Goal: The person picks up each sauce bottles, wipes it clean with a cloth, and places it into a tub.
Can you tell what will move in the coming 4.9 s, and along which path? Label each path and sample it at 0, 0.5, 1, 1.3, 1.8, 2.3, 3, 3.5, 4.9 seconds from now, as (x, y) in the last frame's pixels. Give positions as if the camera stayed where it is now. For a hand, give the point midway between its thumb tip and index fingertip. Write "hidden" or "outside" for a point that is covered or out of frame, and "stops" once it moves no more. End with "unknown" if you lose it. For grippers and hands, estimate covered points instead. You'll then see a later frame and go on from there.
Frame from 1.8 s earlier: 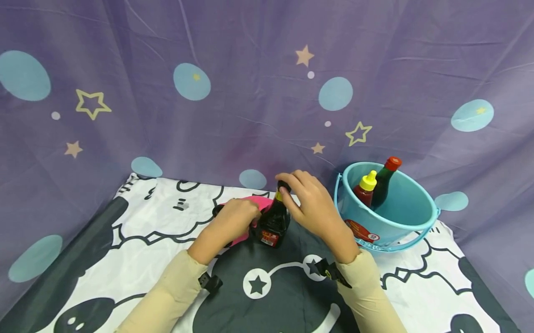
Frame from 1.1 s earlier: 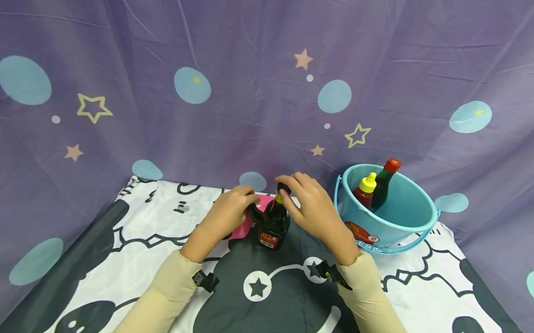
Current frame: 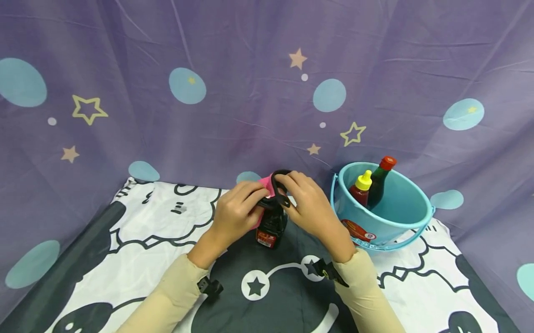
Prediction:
pink and black cloth: (264, 194) (266, 191) (267, 194) (268, 196) (267, 202) (262, 204) (259, 209) (254, 210) (245, 219)
left hand: (258, 194) (262, 196) (261, 198) (261, 200) (260, 204) (257, 208) (251, 210) (249, 214) (246, 217)

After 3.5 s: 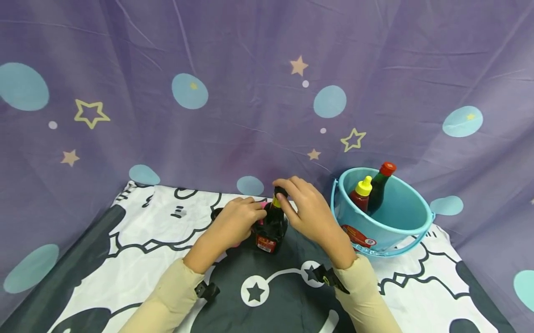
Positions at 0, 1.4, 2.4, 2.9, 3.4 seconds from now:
pink and black cloth: (255, 215) (245, 224) (238, 222) (231, 213) hidden
left hand: (249, 218) (247, 221) (231, 209) (222, 198) unknown

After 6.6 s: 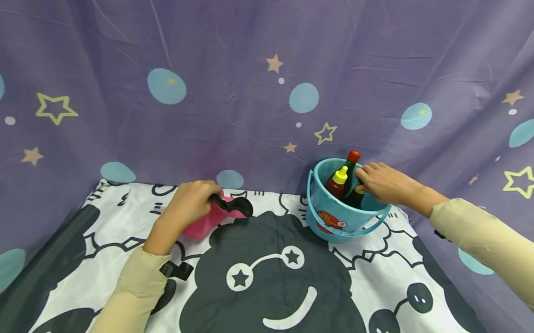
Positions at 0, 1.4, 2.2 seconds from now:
pink and black cloth: (215, 213) (212, 178) hidden
left hand: (207, 199) (207, 162) unknown

